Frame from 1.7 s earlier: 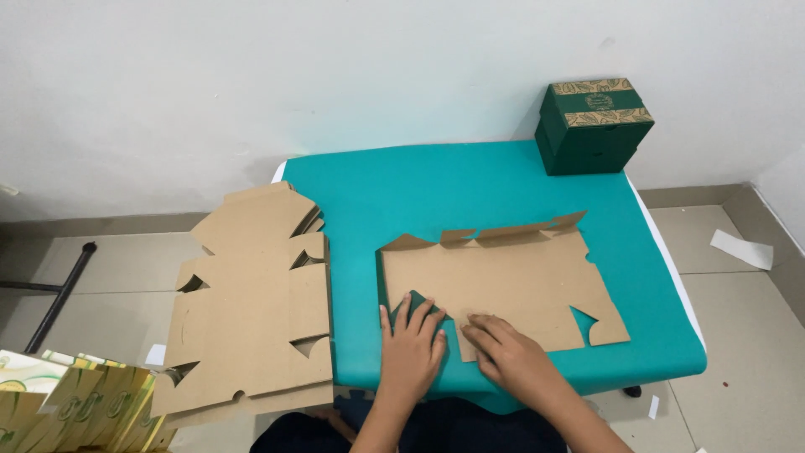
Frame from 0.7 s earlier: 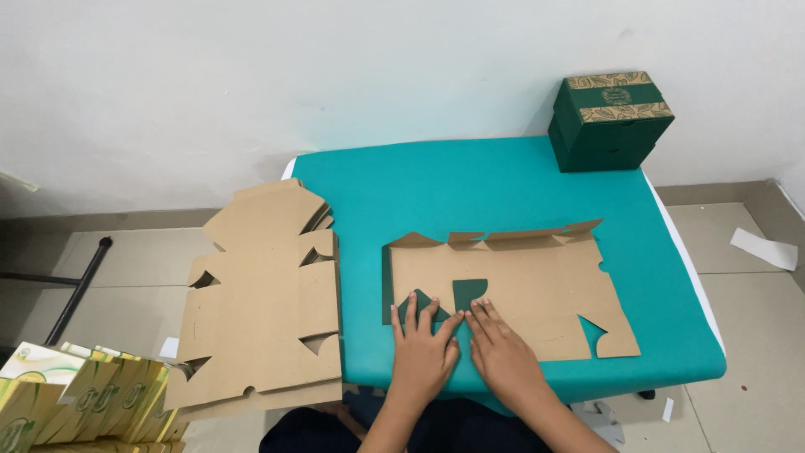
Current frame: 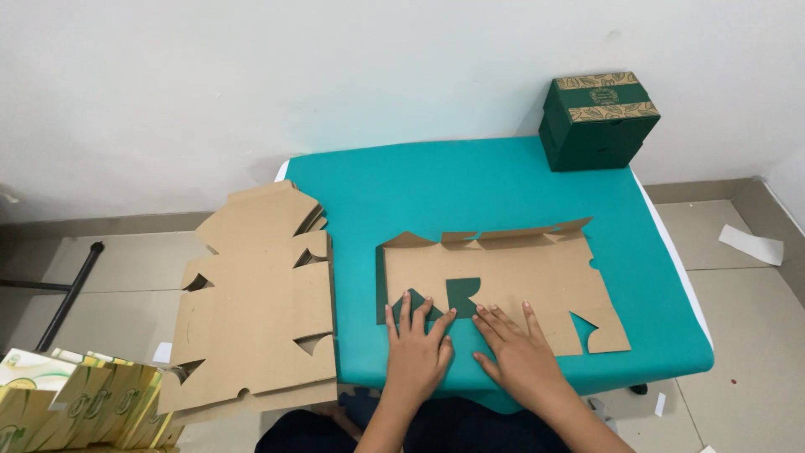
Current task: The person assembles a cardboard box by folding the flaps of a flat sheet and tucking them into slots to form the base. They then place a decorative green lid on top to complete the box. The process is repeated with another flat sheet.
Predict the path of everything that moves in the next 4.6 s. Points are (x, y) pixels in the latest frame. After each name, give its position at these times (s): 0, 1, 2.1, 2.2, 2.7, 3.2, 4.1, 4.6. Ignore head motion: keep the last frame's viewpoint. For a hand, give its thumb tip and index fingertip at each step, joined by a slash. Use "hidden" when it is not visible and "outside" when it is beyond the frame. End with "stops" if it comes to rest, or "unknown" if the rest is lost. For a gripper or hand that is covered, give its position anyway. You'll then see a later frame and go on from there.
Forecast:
green and brown folding cardboard box: (498, 281) (497, 276) (490, 272) (488, 270) (489, 270) (480, 278) (473, 276) (473, 276)
left hand: (446, 337)/(454, 312) (446, 337)/(454, 314) (540, 363)/(526, 314) (542, 363)/(524, 313) (537, 359)/(523, 315) (496, 337)/(491, 314) (491, 314)/(488, 307) (491, 317)/(489, 310)
right hand: (473, 355)/(474, 313) (535, 308)/(538, 296) (546, 326)/(551, 303) (546, 344)/(552, 305) (604, 326)/(612, 294) (569, 320)/(596, 281) (543, 318)/(538, 297) (526, 319)/(520, 309)

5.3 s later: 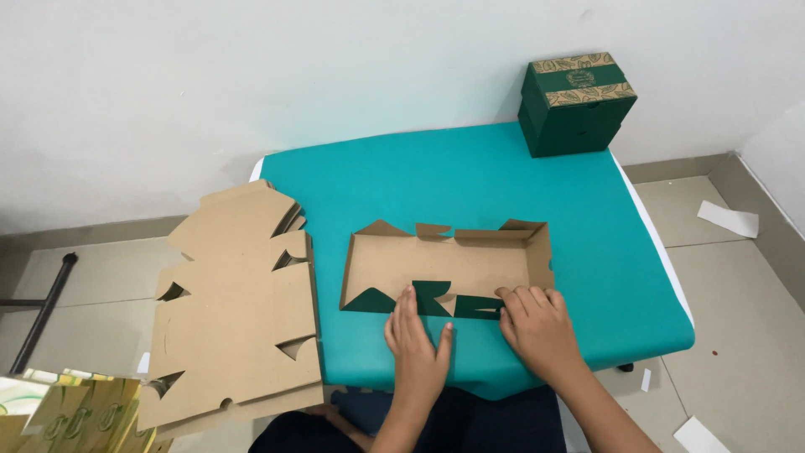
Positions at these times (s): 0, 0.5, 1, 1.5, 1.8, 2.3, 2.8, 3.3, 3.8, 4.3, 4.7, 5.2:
green and brown folding cardboard box: (452, 268) (453, 266) (457, 264) (468, 257) (467, 257) (469, 257) (470, 257) (469, 271) (476, 262) (491, 256) stops
left hand: (448, 323)/(414, 288) (472, 334)/(441, 296) (497, 334)/(481, 296) (509, 343)/(495, 300) (503, 339)/(495, 299) (500, 342)/(498, 308) (489, 337)/(470, 289) (516, 364)/(485, 316) (461, 330)/(466, 325) (458, 309)/(452, 302) stops
right hand: (504, 307)/(498, 293) (502, 306)/(496, 287) (503, 309)/(494, 288) (502, 312)/(493, 286) (499, 312)/(500, 308) (539, 263)/(552, 225) (538, 269)/(549, 232) (525, 306)/(520, 305) (503, 326)/(492, 304) (491, 301)/(491, 292) (487, 304)/(486, 289) (477, 306)/(474, 298)

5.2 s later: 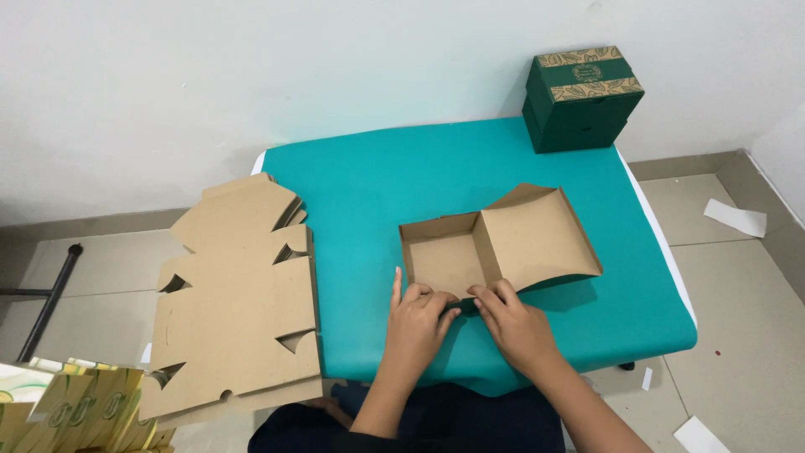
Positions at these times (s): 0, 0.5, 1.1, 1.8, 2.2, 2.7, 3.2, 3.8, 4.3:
green and brown folding cardboard box: (492, 252) (489, 254) (487, 254) (486, 252) (486, 251) (475, 224) (459, 188) (463, 204) (461, 211)
left hand: (457, 310)/(453, 301) (441, 306)/(431, 287) (411, 309)/(414, 314) (443, 307)/(442, 293) (456, 313)/(460, 282) (394, 255)/(392, 234) (416, 193)/(410, 180) (410, 189)/(409, 171) (422, 199)/(407, 169)
right hand: (476, 302)/(474, 294) (470, 310)/(465, 295) (470, 309)/(467, 298) (469, 313)/(471, 308) (470, 313)/(472, 305) (499, 263)/(498, 264) (497, 196)/(486, 188) (527, 176)/(510, 164) (508, 183)/(487, 167)

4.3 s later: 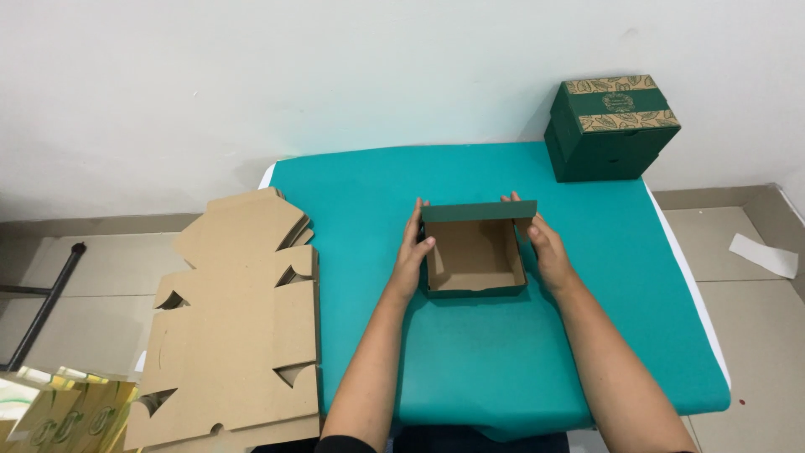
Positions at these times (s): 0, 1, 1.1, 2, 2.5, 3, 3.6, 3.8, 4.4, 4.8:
green and brown folding cardboard box: (477, 245) (475, 247) (475, 247) (467, 246) (466, 248) stops
left hand: (436, 232)/(421, 196) (428, 243)/(428, 197) (427, 244)/(429, 197) (411, 248)/(416, 209) (408, 249)/(419, 212) (401, 246)/(412, 216) (404, 254)/(414, 218) stops
right hand: (530, 221)/(507, 199) (519, 236)/(508, 194) (519, 237)/(508, 195) (512, 242)/(498, 207) (512, 240)/(497, 208) (512, 242)/(495, 208) (510, 242)/(493, 209) (510, 240)/(494, 209) (500, 247)/(492, 216) (498, 250)/(491, 217)

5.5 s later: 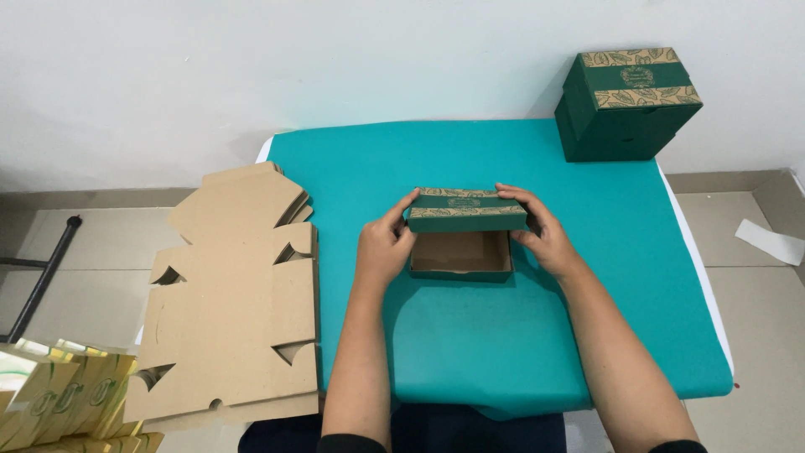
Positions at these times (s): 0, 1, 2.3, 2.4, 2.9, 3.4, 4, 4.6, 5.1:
green and brown folding cardboard box: (465, 232) (465, 232) (470, 211) (470, 212) (469, 211) (471, 211) (623, 95) (673, 51) (676, 58)
left hand: (402, 230)/(417, 194) (404, 230)/(417, 194) (443, 252)/(422, 190) (454, 259)/(426, 190) (448, 236)/(425, 194) (441, 227)/(416, 195) (569, 156)/(544, 131) (623, 90)/(602, 80) (503, 319)/(509, 291)
right hand: (508, 229)/(499, 197) (510, 235)/(497, 199) (513, 248)/(502, 186) (508, 246)/(503, 189) (504, 238)/(496, 200) (509, 229)/(513, 178) (646, 142)/(677, 114) (699, 97)/(750, 55) (558, 196)/(569, 151)

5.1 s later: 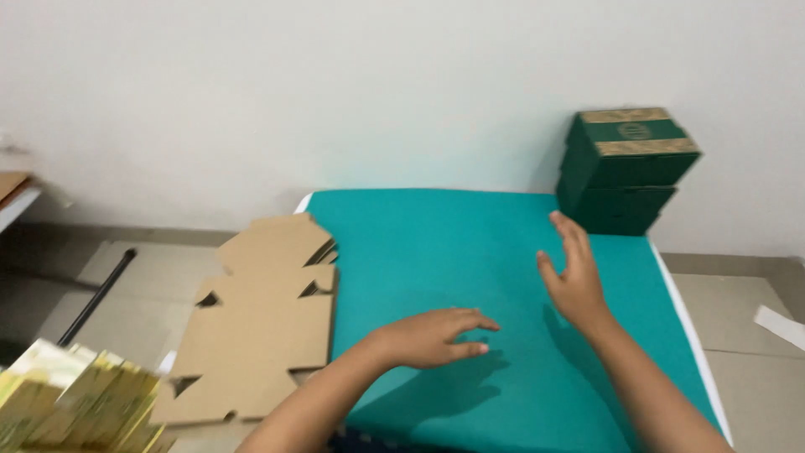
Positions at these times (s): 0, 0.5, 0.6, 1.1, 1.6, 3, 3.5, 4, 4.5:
flat die-cut cardboard sheet: (258, 320) (251, 328) (251, 330) (244, 333) (236, 330) (469, 300) stops
left hand: (486, 351)/(496, 331) (235, 423)/(221, 364) (226, 424)/(215, 367) (208, 427)/(207, 376) (220, 424)/(200, 370) (481, 413)/(467, 357) (481, 416)/(468, 360) (474, 416)/(452, 364) (450, 402)/(435, 366)
right hand: (543, 253)/(552, 216) (323, 418)/(310, 383) (326, 409)/(313, 381) (319, 396)/(314, 386) (302, 382)/(288, 380) (539, 347)/(535, 336) (479, 393)/(470, 373) (520, 382)/(515, 375) (498, 386)/(494, 370)

